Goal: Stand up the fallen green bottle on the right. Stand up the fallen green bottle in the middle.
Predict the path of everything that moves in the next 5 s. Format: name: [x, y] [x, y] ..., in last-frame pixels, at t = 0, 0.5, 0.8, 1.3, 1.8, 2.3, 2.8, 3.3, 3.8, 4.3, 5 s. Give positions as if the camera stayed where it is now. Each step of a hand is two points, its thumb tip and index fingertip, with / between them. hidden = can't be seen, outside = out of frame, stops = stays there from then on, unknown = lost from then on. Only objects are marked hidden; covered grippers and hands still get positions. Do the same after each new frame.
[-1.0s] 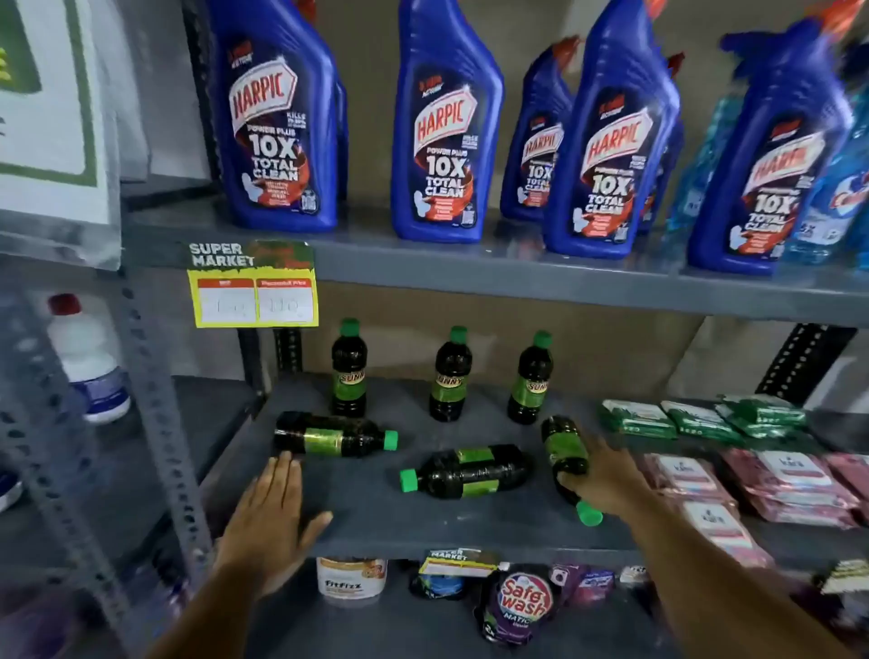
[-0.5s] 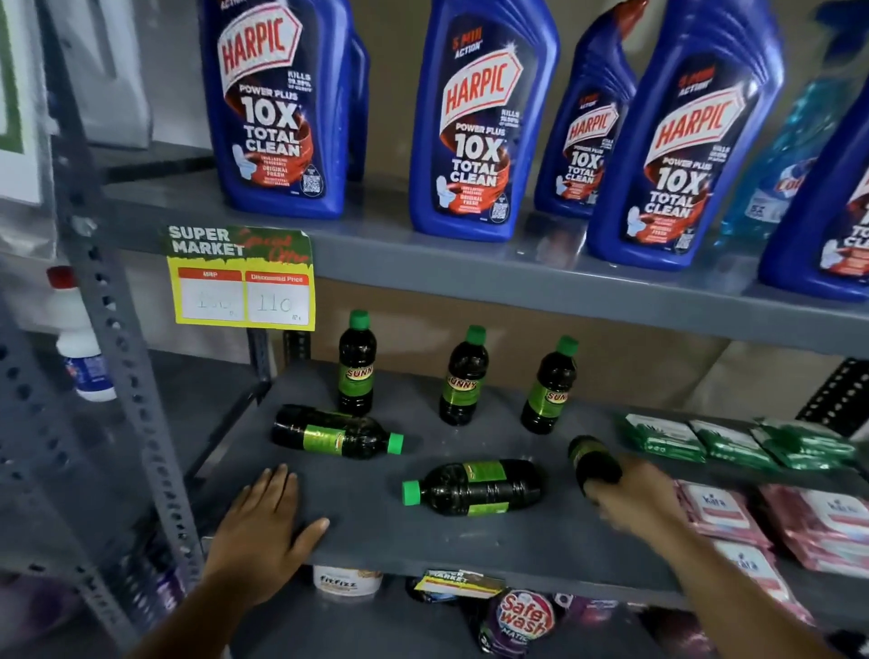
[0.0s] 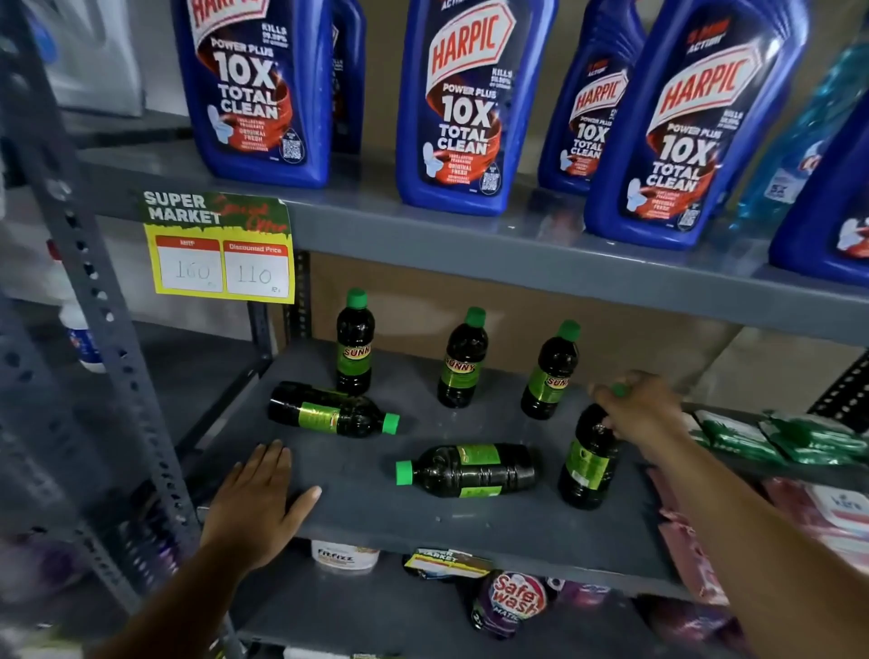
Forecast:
dark bottle with green cap and label: [592, 452] [592, 451] [594, 450] [590, 448] [586, 448] [587, 444] [581, 443] stops
dark bottle with green cap and label: [471, 470] [471, 470] [471, 470] [471, 470] [471, 470] [471, 470] [471, 470] [471, 470] [466, 469] [450, 420] [465, 418]
right hand: [591, 384]/[607, 391] [565, 431]/[624, 413] [572, 443]/[624, 428] [572, 444]/[622, 416] [575, 439]/[619, 419] [556, 440]/[604, 417] [559, 453]/[609, 419] [542, 471]/[585, 447] [504, 505]/[498, 449] [444, 451]/[467, 401] [435, 453]/[482, 413]

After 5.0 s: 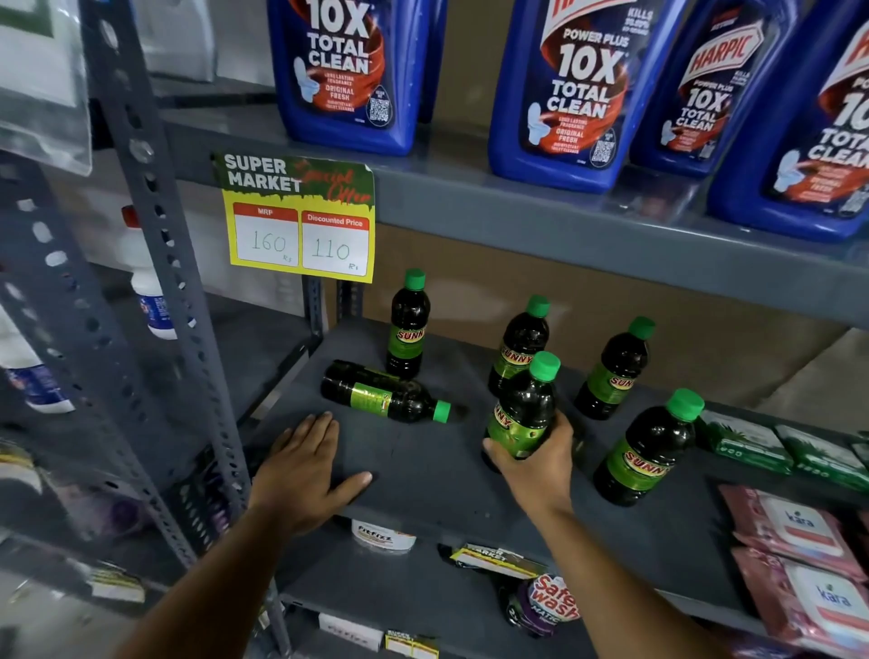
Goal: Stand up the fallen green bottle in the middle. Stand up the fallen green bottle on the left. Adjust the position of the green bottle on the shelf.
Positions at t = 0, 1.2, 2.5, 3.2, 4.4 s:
dark bottle with green cap and label: [380, 394] [381, 395] [390, 377] [393, 387] [370, 431]
left hand: [366, 471]/[332, 414] [349, 459]/[327, 405] [351, 458]/[326, 406] [333, 445]/[325, 412] [335, 447]/[329, 410]
right hand: [488, 447]/[539, 409] [430, 424]/[430, 383] [368, 382]/[396, 339] [381, 427]/[400, 380] [483, 453]/[524, 432]

